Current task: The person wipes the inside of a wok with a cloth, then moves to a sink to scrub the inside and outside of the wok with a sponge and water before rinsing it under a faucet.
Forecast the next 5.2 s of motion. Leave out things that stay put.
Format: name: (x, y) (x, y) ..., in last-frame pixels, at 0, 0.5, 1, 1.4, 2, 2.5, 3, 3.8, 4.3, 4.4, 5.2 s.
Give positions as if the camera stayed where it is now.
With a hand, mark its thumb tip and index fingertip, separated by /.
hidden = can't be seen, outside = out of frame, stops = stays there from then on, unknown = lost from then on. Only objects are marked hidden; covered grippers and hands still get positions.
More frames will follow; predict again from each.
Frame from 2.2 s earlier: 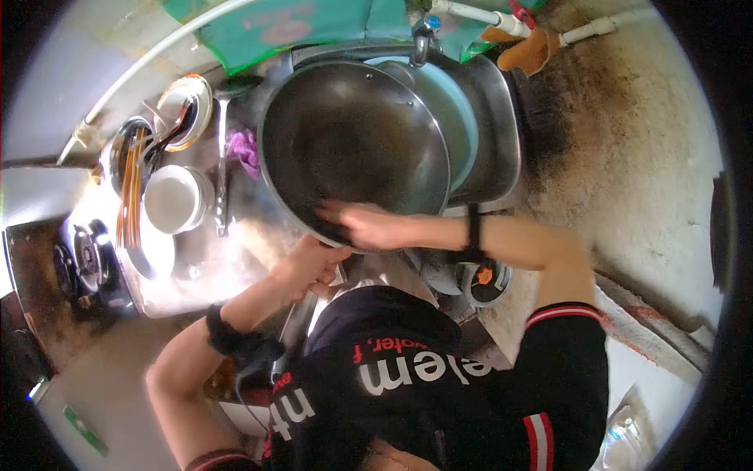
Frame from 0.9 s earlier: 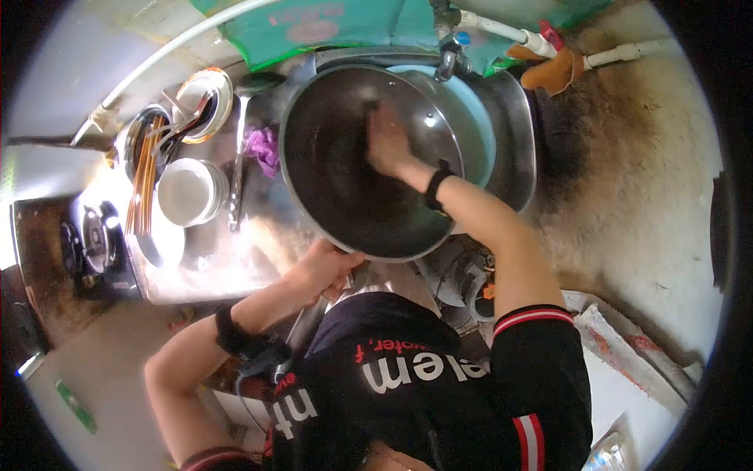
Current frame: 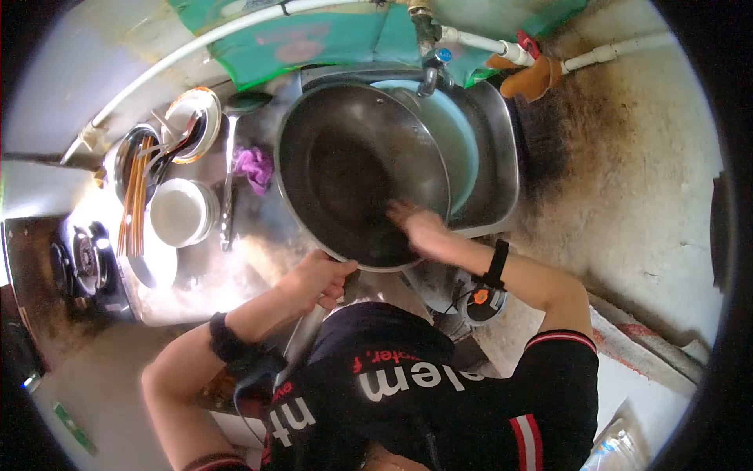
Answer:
dark scouring pad: (392, 212) hidden hidden hidden (376, 131) hidden hidden hidden (398, 160) (348, 140) (316, 204)
left hand: (358, 264)/(349, 270) (354, 260)/(342, 268) (366, 256)/(355, 267) (365, 262)/(356, 268) (360, 263)/(351, 265) (356, 265)/(353, 269) (358, 263)/(353, 267) (340, 275)/(335, 277) (332, 272)/(324, 277) (333, 270)/(325, 274) (336, 274)/(334, 278)
right hand: (411, 234)/(392, 210) (333, 222)/(296, 184) (404, 142)/(412, 110) (302, 191)/(303, 165) (397, 149)/(374, 132) (426, 193)/(401, 177) (380, 248)/(363, 209) (301, 129)/(320, 107) (405, 170)/(394, 148) (350, 160)/(345, 132) (333, 221)/(319, 209)

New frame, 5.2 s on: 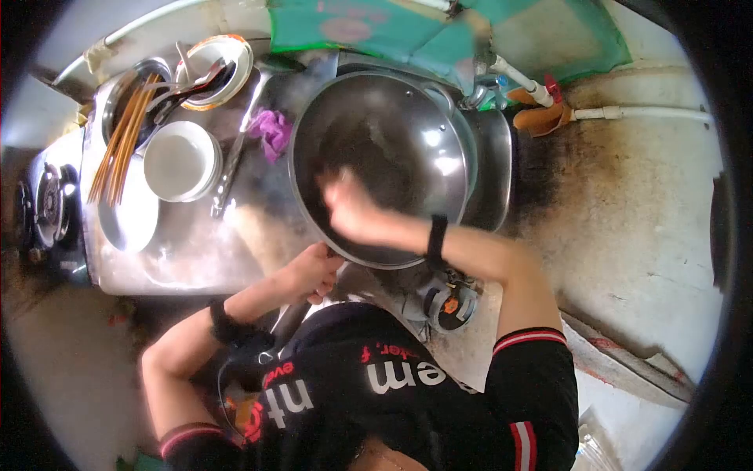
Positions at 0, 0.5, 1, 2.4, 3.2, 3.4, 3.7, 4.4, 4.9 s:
dark scouring pad: (326, 186) (356, 135) (373, 152) (345, 185) (386, 146) (349, 186) (410, 142) (400, 217) (365, 219)
right hand: (341, 207)/(327, 191) (356, 151)/(355, 141) (380, 167)/(371, 141) (366, 210)/(348, 182) (394, 161)/(388, 130) (355, 195)/(352, 171) (415, 166)/(409, 142) (416, 233)/(398, 221) (387, 235)/(358, 216)

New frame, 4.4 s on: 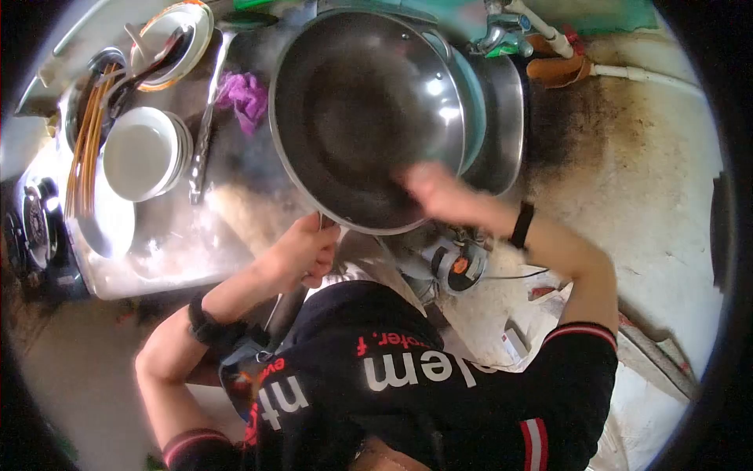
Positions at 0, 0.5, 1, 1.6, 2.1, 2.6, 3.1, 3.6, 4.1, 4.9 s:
large dark metal wok: (367, 121) (372, 118) (373, 116) (374, 114) (379, 112) (382, 112) (384, 111) (377, 114) stops
dark scouring pad: (402, 178) (363, 184) (369, 174) (299, 92) (310, 150) (370, 97) (417, 60) (347, 192) (307, 151) hidden
left hand: (341, 229)/(329, 234) (339, 227)/(327, 235) (339, 227)/(327, 235) (345, 230)/(332, 236) (350, 226)/(339, 232) (352, 227)/(342, 231) (346, 224)/(335, 228) (341, 224)/(334, 232) (350, 237)/(336, 243) (350, 232)/(346, 237)
right hand: (422, 196)/(401, 182) (390, 200)/(355, 181) (398, 194)/(363, 172) (302, 113)/(295, 70) (339, 183)/(305, 142) (343, 59)/(373, 35) (430, 94)/(423, 66) (368, 205)/(329, 192) (329, 168)/(298, 133) (400, 189)/(377, 153)

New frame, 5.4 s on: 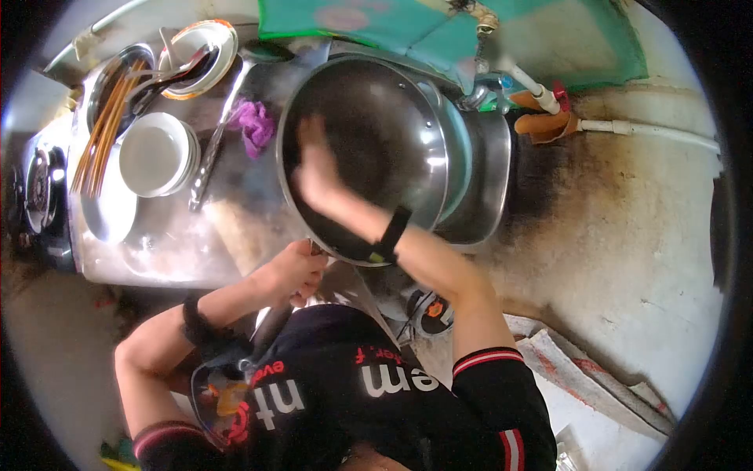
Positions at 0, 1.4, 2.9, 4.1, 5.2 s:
dark scouring pad: hidden (394, 154) (398, 137) (353, 222) (340, 205)
left hand: (331, 261)/(321, 261) (321, 258)/(310, 261) (317, 259)/(310, 262) (312, 257)/(309, 261) (320, 259)/(313, 260)
right hand: (306, 163)/(309, 122) (410, 170)/(390, 137) (405, 145)/(396, 125) (363, 227)/(340, 222) (348, 211)/(335, 193)

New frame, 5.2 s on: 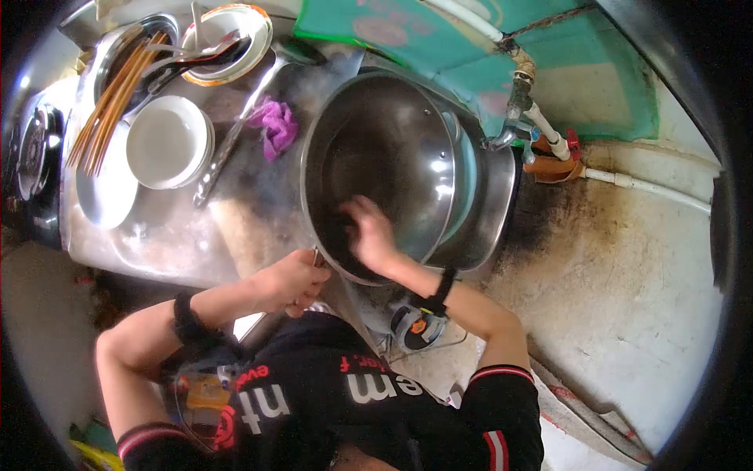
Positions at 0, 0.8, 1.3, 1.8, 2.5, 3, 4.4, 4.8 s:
dark scouring pad: (349, 220) (335, 192) (346, 209) (379, 149) (360, 207) (388, 160) (374, 144) hidden
right hand: (356, 227)/(346, 207) (342, 190)/(336, 174) (349, 217)/(344, 199) (379, 152)/(374, 135) (363, 211)/(357, 193) (391, 167)/(391, 148) (379, 148)/(370, 128) (335, 124)/(347, 96)

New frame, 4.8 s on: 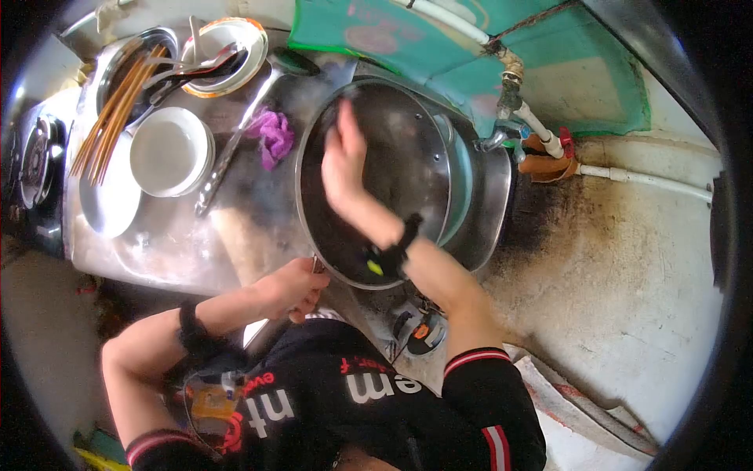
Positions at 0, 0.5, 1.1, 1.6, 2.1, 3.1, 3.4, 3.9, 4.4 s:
dark scouring pad: hidden hidden hidden (362, 173) (381, 143) (388, 165) (349, 238) (341, 235) (339, 134)
right hand: (331, 132)/(341, 104) (400, 250)/(378, 218) (403, 222)/(381, 194) (370, 192)/(364, 154) (394, 168)/(380, 133) (394, 172)/(389, 158) (353, 241)/(340, 228) (339, 245)/(324, 231) (335, 136)/(342, 121)

